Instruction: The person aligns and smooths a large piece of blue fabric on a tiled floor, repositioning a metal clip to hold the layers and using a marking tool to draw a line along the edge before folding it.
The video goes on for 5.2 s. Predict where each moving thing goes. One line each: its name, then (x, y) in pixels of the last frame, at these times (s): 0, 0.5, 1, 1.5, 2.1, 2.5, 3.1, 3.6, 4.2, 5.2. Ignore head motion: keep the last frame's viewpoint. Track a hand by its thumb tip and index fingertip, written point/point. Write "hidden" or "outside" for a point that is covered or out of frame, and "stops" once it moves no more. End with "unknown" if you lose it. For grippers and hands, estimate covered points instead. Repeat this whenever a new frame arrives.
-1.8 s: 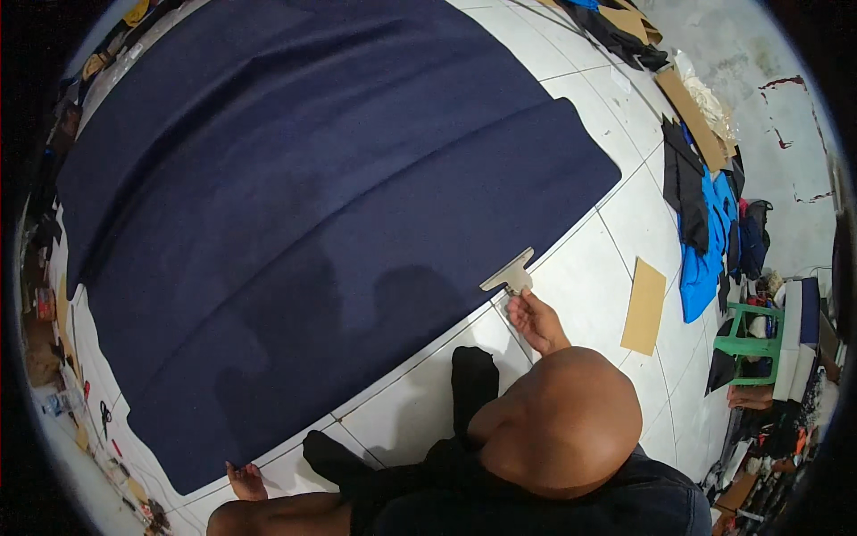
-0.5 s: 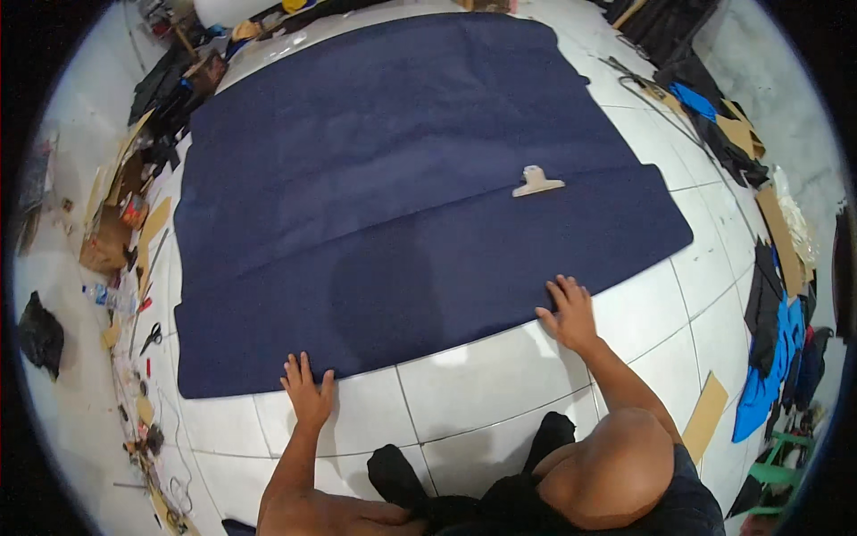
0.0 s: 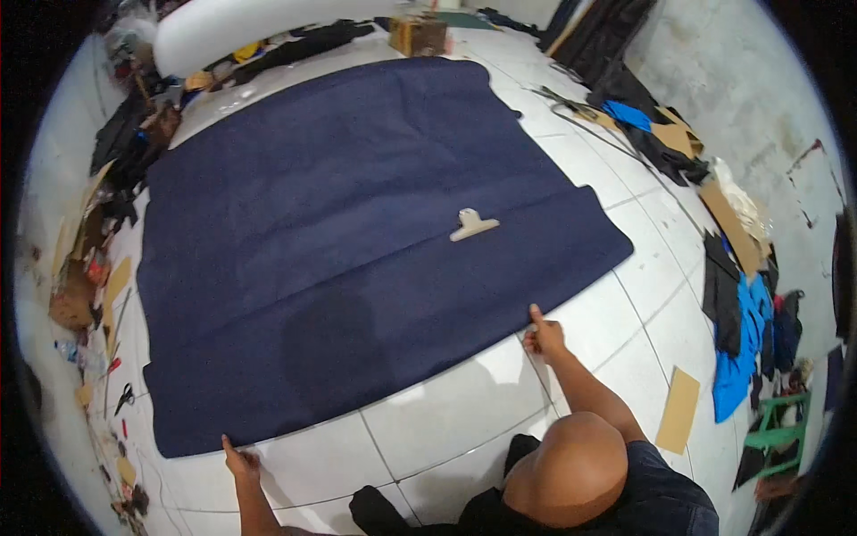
large navy blue fabric: (341, 228) (329, 256) (334, 287) (338, 316) (332, 306) (358, 282) (383, 255) (396, 273) (386, 298) (386, 298)
large metal bulldog clip: (473, 225) (473, 225) (473, 225) (473, 225) (473, 225) (473, 225) (473, 225) (473, 225) (492, 273) (564, 414)
left hand: (223, 431)/(230, 434) (245, 472)/(257, 473) (179, 480)/(188, 479) (181, 488)/(191, 490) (182, 487)/(189, 501) (244, 488)/(252, 480) (295, 460)/(268, 447) (342, 459)/(317, 437) (346, 463)/(319, 439) (284, 464)/(264, 454)
right hand: (532, 300)/(534, 315) (567, 324)/(568, 336) (487, 291)/(473, 266) (463, 285)/(464, 282) (535, 326)/(532, 298) (570, 358)/(567, 364) (542, 368)/(562, 349) (605, 305)/(620, 298) (480, 259)/(485, 250) (586, 413)/(576, 421)

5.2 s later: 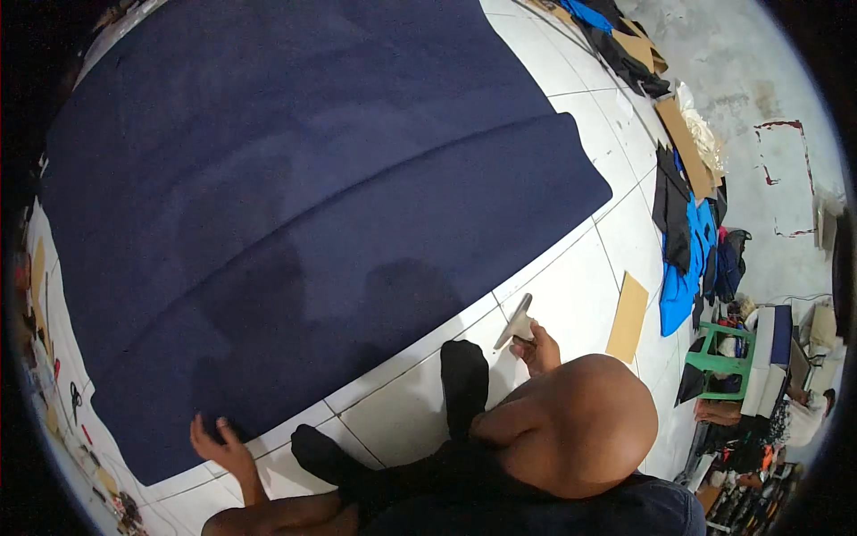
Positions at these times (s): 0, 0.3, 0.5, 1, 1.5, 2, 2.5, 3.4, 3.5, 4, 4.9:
large navy blue fabric: (295, 194) (290, 188) (303, 174) (259, 174) (189, 191) (217, 140) (238, 125) (165, 250) (168, 250) (177, 268) (244, 194)
large metal bulldog clip: (517, 323) (509, 305) (497, 282) (502, 286) (564, 170) (364, 109) stops
left hand: (221, 421)/(199, 415) (196, 453)/(203, 453) (194, 447)/(204, 444) (201, 454)/(204, 450) (91, 429)/(102, 433) (204, 347)/(176, 338) (139, 381)/(150, 375) (144, 470)/(150, 457) (143, 470)/(150, 458) (154, 479)/(163, 474) (215, 423)/(196, 438)
right hand: (536, 317)/(525, 324) (525, 309)/(517, 320) (508, 292)/(500, 303) (527, 255)/(521, 259) (579, 141)/(562, 147) (412, 215)/(427, 185) (478, 178)/(470, 189) (386, 161)/(375, 142) (381, 158)/(379, 144) (392, 164)/(393, 162) (461, 259)/(476, 227)

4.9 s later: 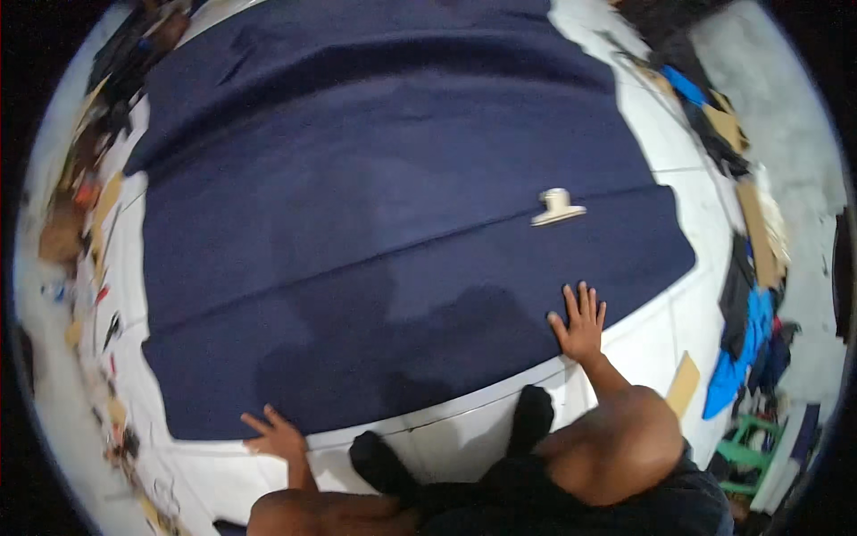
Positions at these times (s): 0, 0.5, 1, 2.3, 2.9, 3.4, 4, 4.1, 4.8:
large navy blue fabric: (388, 208) (468, 177) (492, 170) (480, 198) (480, 198) (480, 198) (410, 212) (411, 224) (383, 161)
large metal bulldog clip: (557, 208) (557, 208) (557, 208) (601, 248) (594, 371) (601, 338) (609, 350) (626, 360) (536, 149)
left hand: (270, 404)/(243, 410) (224, 415)/(235, 407) (247, 410)/(225, 413) (282, 388)/(254, 382) (282, 390)/(254, 377) (279, 389)/(250, 379) (241, 438)/(247, 435) (228, 449)/(232, 444) (291, 336)/(259, 319)
right hand: (556, 314)/(573, 287) (630, 296)/(619, 303) (633, 304)/(642, 314) (613, 240)/(618, 255) (606, 374)/(592, 385) (603, 349)/(587, 360) (629, 323)/(619, 323) (645, 328)/(633, 325) (526, 262)/(542, 237)

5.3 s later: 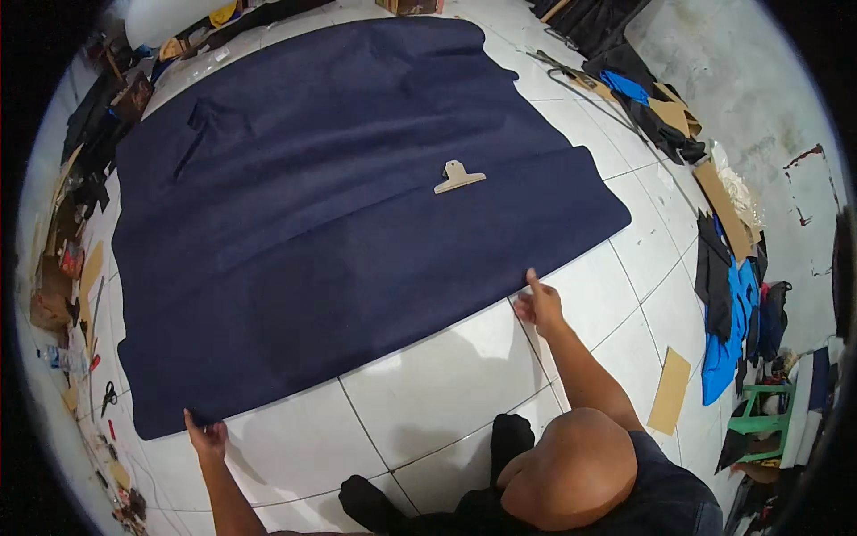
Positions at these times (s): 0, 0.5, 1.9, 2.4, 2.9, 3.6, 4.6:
large navy blue fabric: (341, 208) (279, 268) (313, 294) (336, 242) (377, 224) (443, 209) (484, 201)
left hand: (188, 404)/(199, 407) (233, 460)/(240, 457) (184, 495)/(193, 496) (202, 493)/(200, 494) (239, 476)/(213, 471) (301, 439)/(271, 422) (434, 295)/(422, 269)
right hand: (529, 268)/(526, 284) (574, 295)/(573, 295) (467, 250)/(468, 240) (465, 287)/(461, 263) (444, 391)/(438, 357) (609, 279)/(624, 274) (610, 228)/(625, 221)

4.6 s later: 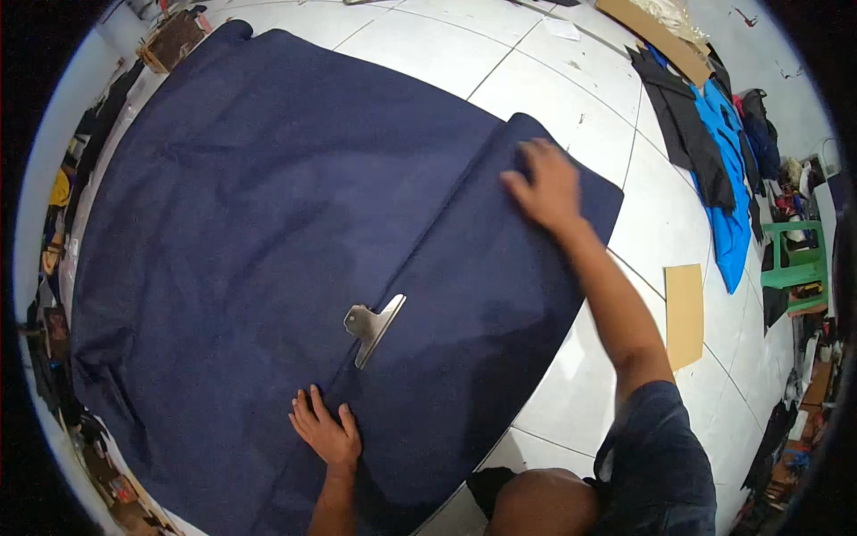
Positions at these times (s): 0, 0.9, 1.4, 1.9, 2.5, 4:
large navy blue fabric: (315, 275) (326, 269) (308, 280) (270, 361) (270, 361) (226, 472)
large metal bulldog clip: (374, 327) (374, 327) (374, 327) (376, 350) (561, 375) hidden
left hand: (340, 402)/(312, 385) (341, 401)/(312, 384) (345, 403)/(313, 386) (356, 401)/(321, 382) (268, 481)/(247, 465) outside
right hand: (514, 170)/(533, 142) (602, 164)/(613, 178) (510, 190)/(525, 174) (333, 325)/(352, 307) (548, 354)/(556, 347) outside

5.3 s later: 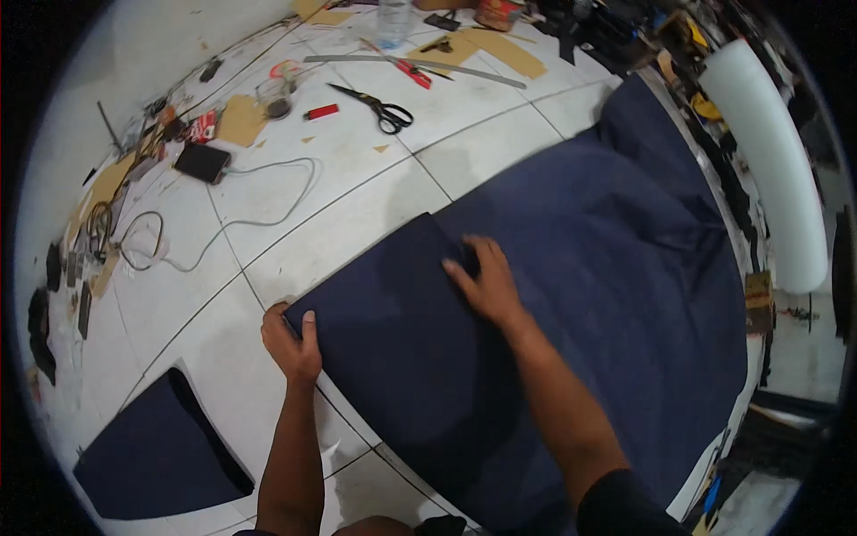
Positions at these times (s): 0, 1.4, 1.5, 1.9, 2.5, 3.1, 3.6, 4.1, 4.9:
large navy blue fabric: (556, 315) (620, 417) (620, 417) (620, 417) (620, 417) (620, 417) (593, 371) (595, 424) (618, 351)
large metal bulldog clip: hidden outside outside outside outside outside outside outside (661, 471)
left hand: (309, 310)/(287, 301) (582, 485)/(608, 468) (582, 516)/(608, 500) outside/(581, 528) outside/(580, 527) outside/(567, 522) (387, 431)/(372, 431) (443, 476)/(425, 456) (520, 420)/(526, 383)
right hand: (454, 264)/(471, 242) outside outside outside outside outside outside outside (606, 512)/(616, 507)

